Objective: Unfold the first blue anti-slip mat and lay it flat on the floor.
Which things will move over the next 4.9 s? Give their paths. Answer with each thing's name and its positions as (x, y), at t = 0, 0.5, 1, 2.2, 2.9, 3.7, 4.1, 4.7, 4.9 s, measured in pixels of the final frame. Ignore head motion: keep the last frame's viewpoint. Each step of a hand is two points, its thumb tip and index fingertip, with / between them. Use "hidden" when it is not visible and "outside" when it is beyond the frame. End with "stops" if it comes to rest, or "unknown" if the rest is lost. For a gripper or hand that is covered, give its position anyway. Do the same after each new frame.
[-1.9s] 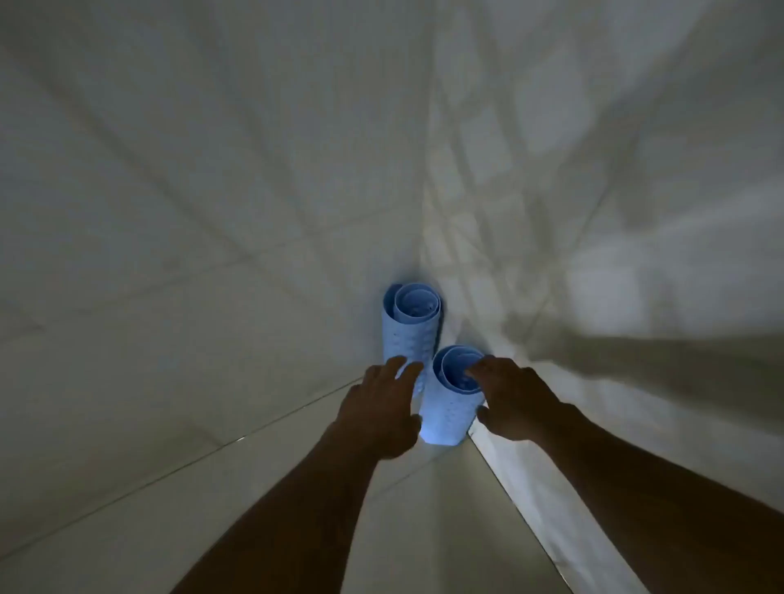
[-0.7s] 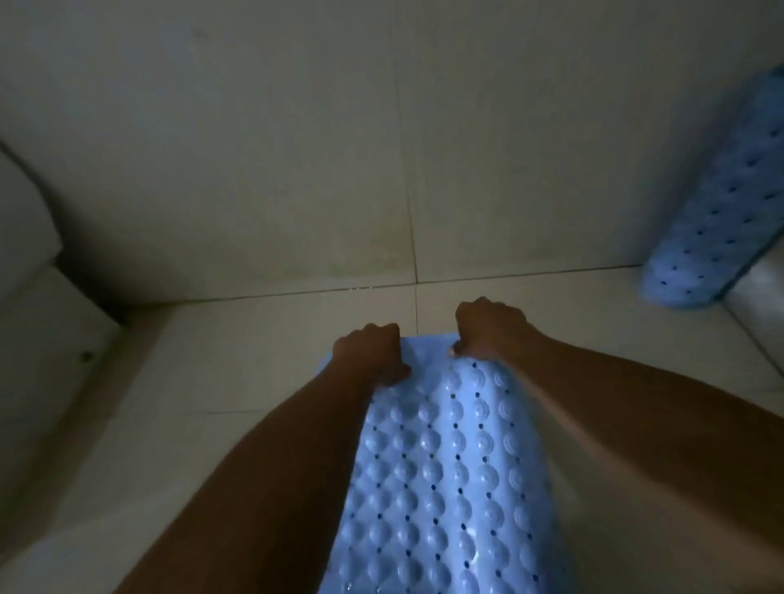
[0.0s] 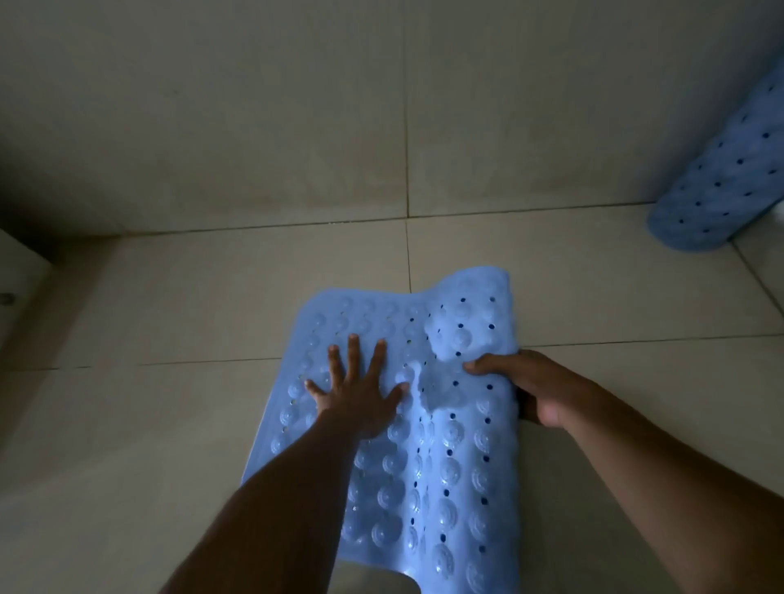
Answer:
blue anti-slip bath mat: (410, 435) (452, 424) (453, 418) (482, 417) (487, 411) stops
left hand: (411, 384)/(383, 339) (420, 410)/(384, 355) (468, 411)/(422, 350) (472, 429)/(424, 361) (517, 349)/(484, 304) (524, 338)/(493, 302) (523, 337)/(494, 301) (389, 366)/(362, 324) (391, 340)/(367, 304)
right hand: (465, 376)/(466, 370) (546, 330)/(586, 349) (560, 370)/(582, 381) (581, 427)/(618, 393) (578, 333)/(591, 305) (574, 333)/(596, 307) (578, 329)/(594, 309) (466, 357)/(472, 322) (417, 339)/(425, 318)

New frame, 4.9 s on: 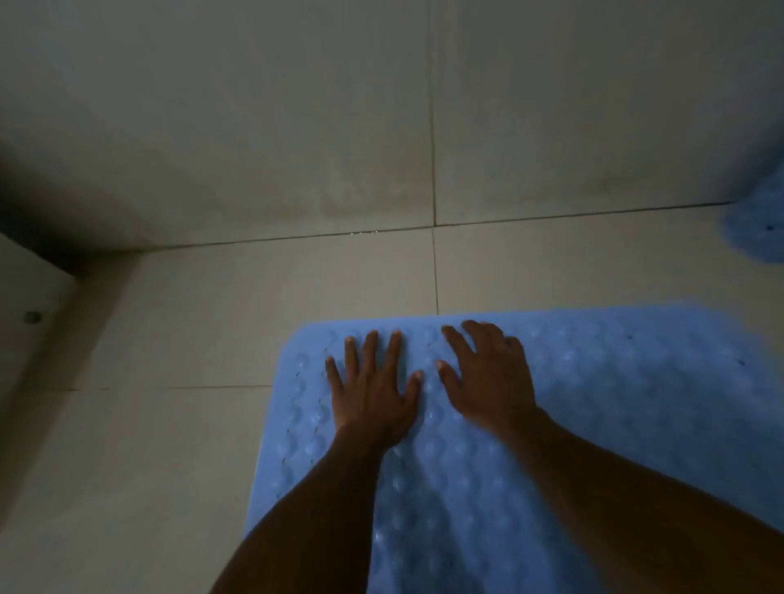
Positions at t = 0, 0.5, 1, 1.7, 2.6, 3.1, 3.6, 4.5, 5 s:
left hand: (416, 369)/(390, 327) (416, 381)/(399, 340) (414, 377)/(396, 334) (347, 376)/(338, 340) (345, 376)/(331, 341) (556, 437)/(528, 386) (637, 404)/(597, 353) (638, 410)/(599, 360) (358, 447)/(340, 393)
right hand: (445, 368)/(454, 342) (437, 368)/(439, 337) (435, 363)/(439, 334) (365, 372)/(368, 340) (366, 371)/(380, 337) (661, 437)/(667, 398) (686, 394)/(693, 353) (679, 399)/(687, 356) (421, 439)/(424, 403)

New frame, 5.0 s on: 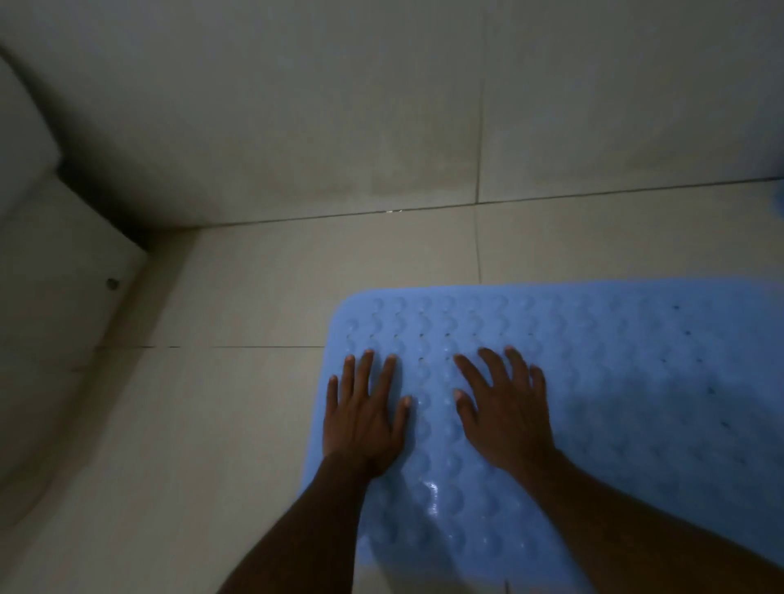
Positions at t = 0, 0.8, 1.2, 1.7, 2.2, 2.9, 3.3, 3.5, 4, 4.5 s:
left hand: (408, 397)/(388, 352) (415, 396)/(394, 350) (410, 391)/(390, 349) (700, 451)/(659, 394) (703, 441)/(674, 383) (712, 448)/(679, 390) (525, 457)/(494, 396) (468, 437)/(446, 381) (448, 421)/(409, 370) (451, 428)/(415, 375)
right hand: (465, 395)/(466, 365) (454, 390)/(458, 352) (449, 385)/(452, 348) outside (746, 421)/(748, 377) (752, 421)/(753, 377) (681, 423)/(690, 381) (536, 423)/(531, 374) (480, 421)/(485, 379) (480, 423)/(486, 376)

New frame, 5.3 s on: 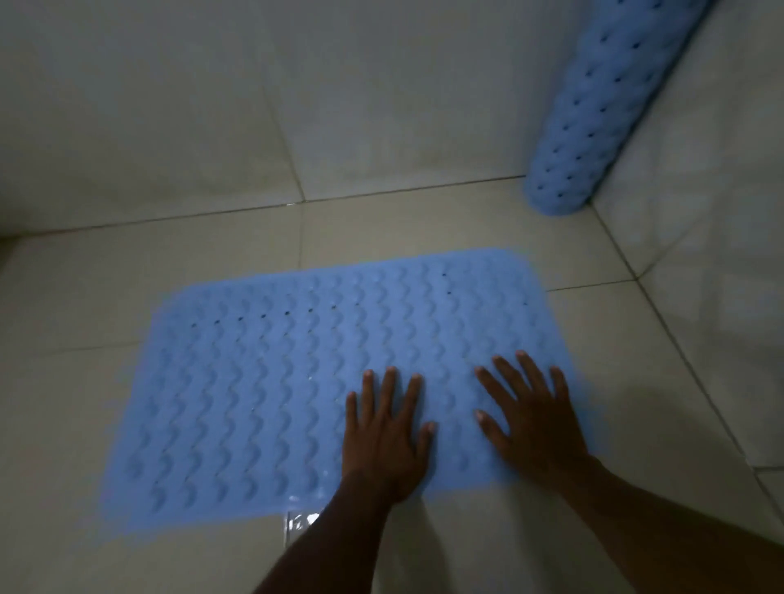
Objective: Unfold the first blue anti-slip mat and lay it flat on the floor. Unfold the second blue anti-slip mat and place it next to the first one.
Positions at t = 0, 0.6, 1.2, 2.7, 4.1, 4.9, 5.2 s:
blue anti-slip bath mat: (603, 98) (603, 98) (603, 98) hidden (645, 61) (218, 259) (215, 302)
left hand: (430, 429)/(412, 390) (478, 389)/(459, 353) (484, 385)/(463, 354) (235, 454)/(229, 407) (612, 86)/(576, 5) (156, 149)/(178, 145) (105, 195)/(155, 210)
right hand: (482, 414)/(486, 374) (495, 375)/(495, 344) (498, 373)/(496, 345) (262, 438)/(272, 401) outside (268, 76)/(272, 132) (160, 178)/(183, 243)

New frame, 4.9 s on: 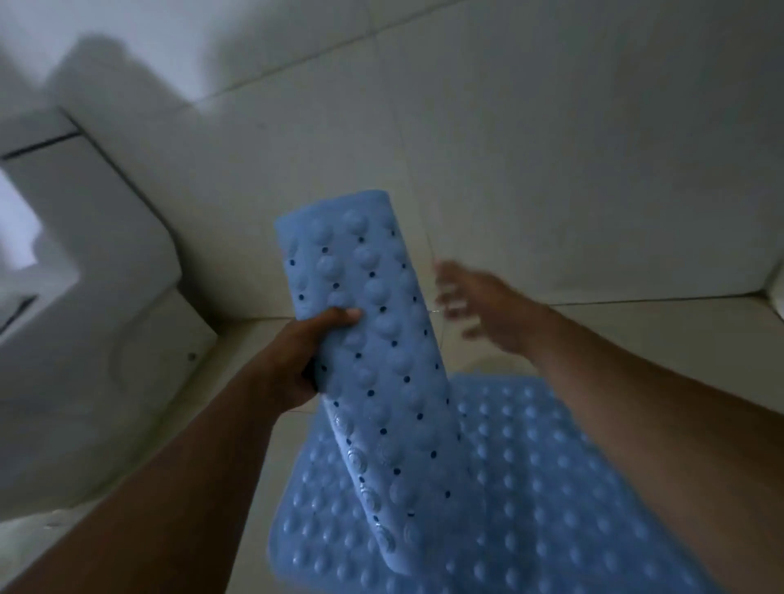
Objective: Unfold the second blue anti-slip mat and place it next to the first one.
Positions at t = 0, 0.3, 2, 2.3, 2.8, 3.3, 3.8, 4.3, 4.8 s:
blue anti-slip bath mat: (380, 380) (375, 409) outside outside outside outside outside outside outside
left hand: (359, 317)/(370, 306) (327, 343)/(347, 341) outside outside outside outside outside outside outside
right hand: (433, 260)/(430, 288) (358, 332)/(360, 368) outside outside outside outside outside outside outside

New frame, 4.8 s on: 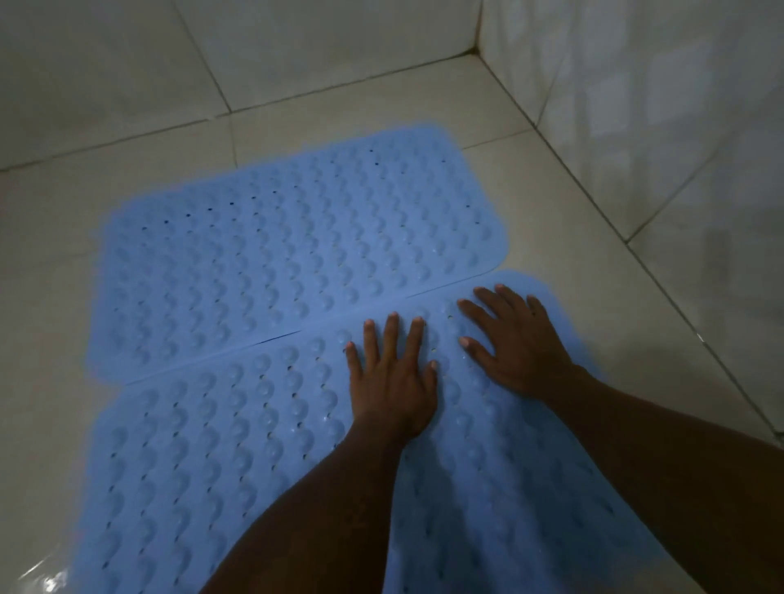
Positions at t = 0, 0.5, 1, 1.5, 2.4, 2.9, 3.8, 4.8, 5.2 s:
left hand: (432, 357)/(414, 313) (434, 353)/(422, 309) (437, 355)/(420, 309) (218, 437)/(199, 389) (204, 437)/(182, 395) (198, 433)/(176, 396) (465, 495)/(427, 442) (387, 554)/(371, 491) outside/(146, 523)
right hand: (467, 337)/(470, 304) (460, 333)/(454, 301) (460, 334)/(454, 301) (277, 418)/(280, 375) (246, 410)/(245, 372) (239, 411)/(240, 372) (525, 454)/(529, 402) (502, 463)/(515, 411) (227, 567)/(231, 514)

